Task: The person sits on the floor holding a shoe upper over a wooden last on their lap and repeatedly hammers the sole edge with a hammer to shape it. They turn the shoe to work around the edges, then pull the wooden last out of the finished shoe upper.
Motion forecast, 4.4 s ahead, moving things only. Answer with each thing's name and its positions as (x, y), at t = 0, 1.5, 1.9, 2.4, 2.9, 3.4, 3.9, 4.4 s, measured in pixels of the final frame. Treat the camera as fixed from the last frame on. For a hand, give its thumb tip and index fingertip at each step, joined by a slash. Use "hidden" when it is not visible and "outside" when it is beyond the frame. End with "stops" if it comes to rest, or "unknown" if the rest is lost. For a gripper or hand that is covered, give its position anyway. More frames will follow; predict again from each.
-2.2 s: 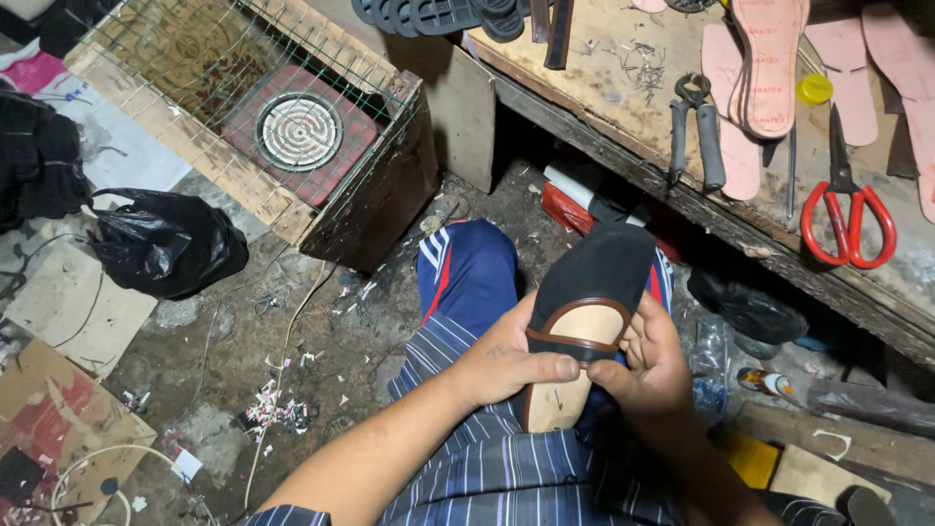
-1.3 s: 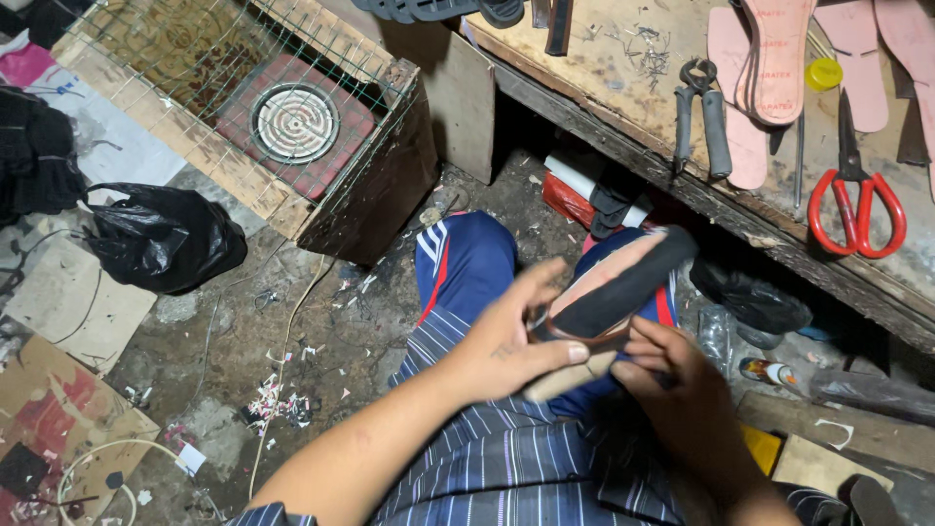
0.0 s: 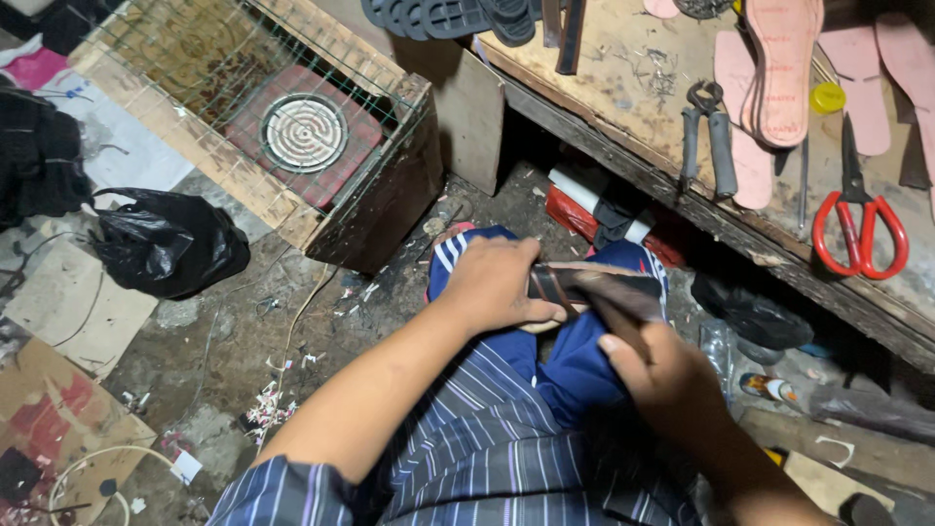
black shoe with brown strap on a last: (581, 291) (574, 290) (533, 249) (633, 262) (583, 235) (622, 246) outside hidden
wooden-handled hammer: (621, 319) (773, 243) (874, 214) (890, 240) stops
left hand: (556, 321)/(529, 265) (547, 340)/(546, 244) (523, 286)/(519, 213) (598, 259)/(631, 213) (517, 184)/(618, 216) (584, 215)/(633, 209) (563, 248)/(546, 205) (527, 260)/(502, 239)
right hand: (612, 346)/(632, 332) (745, 275)/(786, 233) (857, 237)/(899, 214) (619, 348)/(607, 310) (581, 369)/(651, 283) (639, 346)/(670, 278) outside outside

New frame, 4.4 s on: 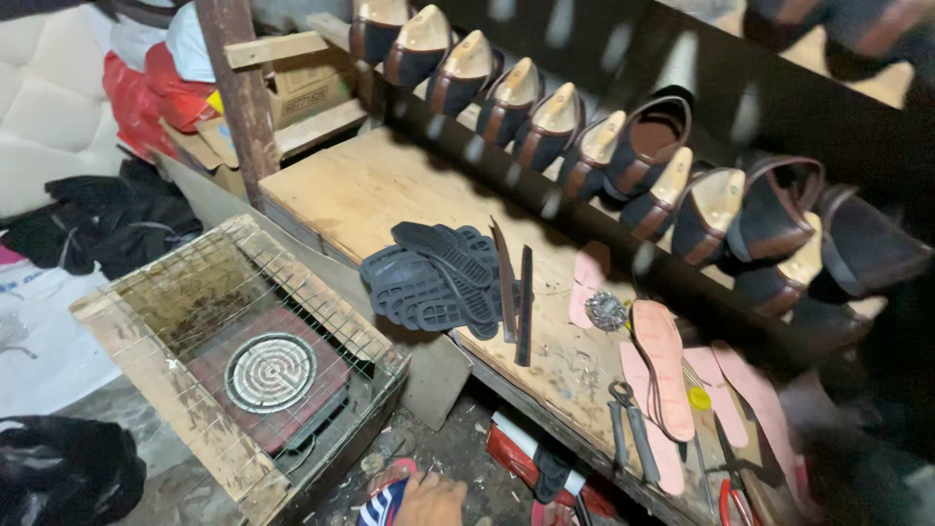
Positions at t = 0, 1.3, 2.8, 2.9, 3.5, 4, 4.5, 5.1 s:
pink insole with red print: (662, 368) (662, 368) (660, 352) (674, 351) outside outside outside outside
left hand: (482, 522)/(456, 493) outside/(500, 472) outside outside outside/(496, 525) outside outside outside

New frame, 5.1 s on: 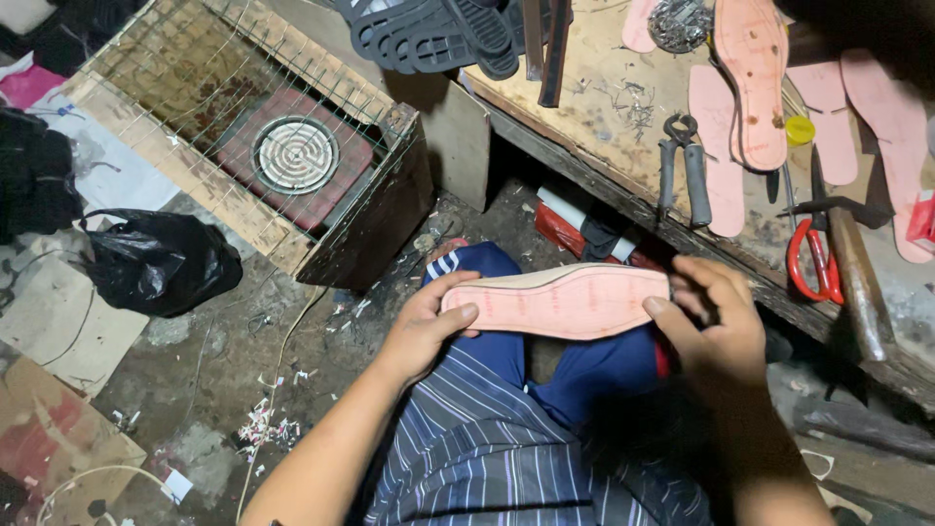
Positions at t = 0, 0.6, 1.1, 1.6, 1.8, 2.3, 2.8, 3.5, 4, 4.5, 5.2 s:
bare wooden shoe last: (558, 289) (523, 299) (523, 296) (575, 296) (577, 314) (572, 302) (577, 309) (572, 316) stops
pink insole with red print: (558, 305) (529, 319) (530, 318) (579, 310) (589, 309) (576, 292) (580, 296) (567, 288) (560, 287) (555, 293) (554, 301)
left hand: (473, 309)/(478, 278) (445, 325)/(455, 286) (447, 323)/(457, 286) (521, 295)/(515, 275) (531, 293)/(528, 276) (523, 316)/(525, 266) (526, 330)/(531, 279) stops
right hand: (650, 300)/(674, 261) (613, 339)/(624, 324) (615, 334)/(621, 326) (656, 315)/(666, 291) (580, 337)/(593, 278) (554, 328)/(559, 274) (551, 340)/(556, 281) (623, 114)/(633, 118) (646, 102)/(655, 92) (536, 274)/(531, 261) (506, 293)/(517, 278)

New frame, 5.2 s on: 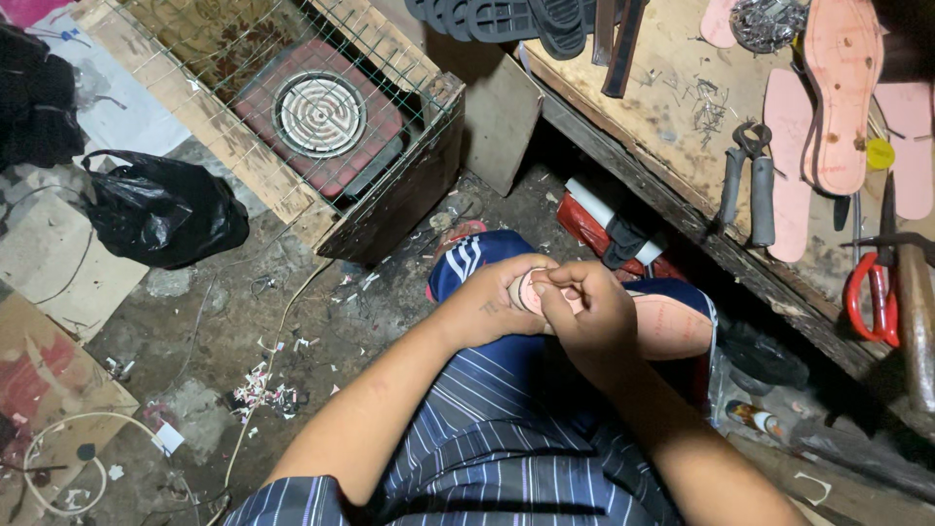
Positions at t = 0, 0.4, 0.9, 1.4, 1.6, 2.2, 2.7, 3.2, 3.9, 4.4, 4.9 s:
right hand: (541, 289)/(555, 276) (521, 301)/(524, 287) (540, 294)/(537, 273) (623, 187)/(627, 184) (698, 132)/(707, 128) (689, 99)/(694, 104) (688, 101)/(694, 101) (695, 102)/(701, 100) (690, 107)/(695, 105) (692, 88)/(706, 87) (611, 234)/(602, 222)

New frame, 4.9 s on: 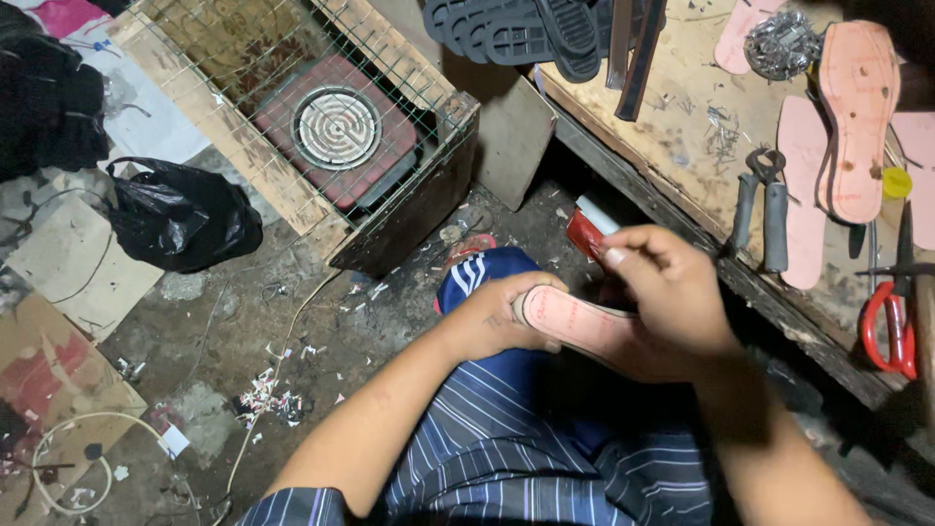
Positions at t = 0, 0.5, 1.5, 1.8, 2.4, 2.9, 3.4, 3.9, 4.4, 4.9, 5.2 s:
wooden-handled hammer: (926, 333) (926, 333) (926, 333) (926, 333) (926, 333) (931, 330) (931, 338) (627, 348) (672, 378) (605, 361) (877, 344)
bare wooden shoe last: (606, 338) (613, 340) (621, 343) (621, 343) (630, 347) (622, 348) (624, 345) (619, 340) (608, 339) (624, 348) (628, 349)
pink insole with red print: (611, 332) (620, 336) (629, 340) (628, 338) (636, 343) (627, 341) (629, 340) (627, 335) (613, 332) (629, 342) (630, 345)
right hand: (619, 253)/(610, 241) (554, 304)/(551, 297) (532, 314)/(535, 310) (542, 323)/(544, 303) (546, 319)/(549, 306) (866, 342)/(929, 354) (870, 360)/(875, 348) (621, 398)/(640, 341) (622, 395)/(642, 341) (608, 391)/(621, 342) (825, 383)/(887, 356)

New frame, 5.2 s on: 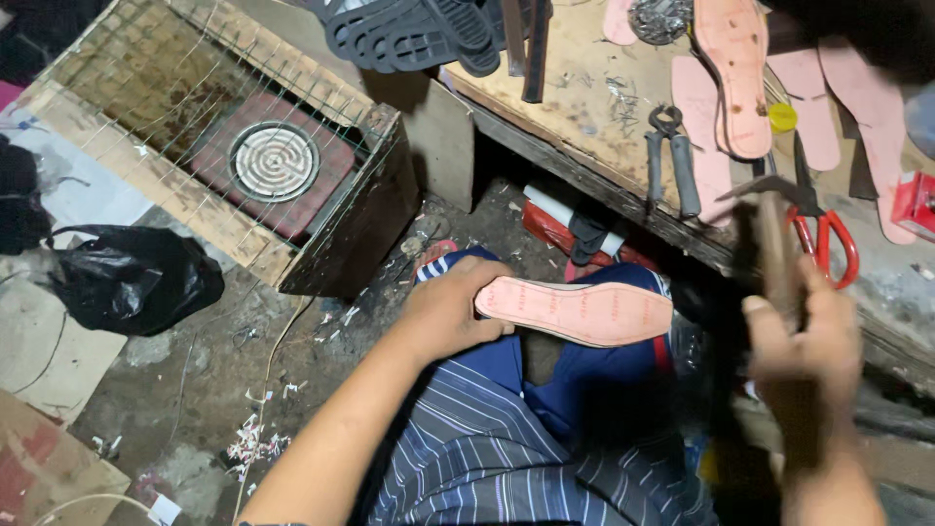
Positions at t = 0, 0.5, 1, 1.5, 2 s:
wooden-handled hammer: (779, 260) (868, 267) (874, 291) stops
bare wooden shoe last: (574, 314) (636, 297) (569, 332) (548, 344) (506, 367)
pink insole with red print: (576, 310) (638, 263) hidden hidden hidden
left hand: (501, 333)/(505, 280) (612, 330)/(618, 263) (564, 313)/(572, 231) (544, 318)/(561, 257) (541, 324)/(557, 237)
right hand: (754, 309)/(800, 272) (781, 314)/(821, 283) (579, 420)/(628, 340) (557, 429)/(588, 364) (561, 322)/(566, 266)

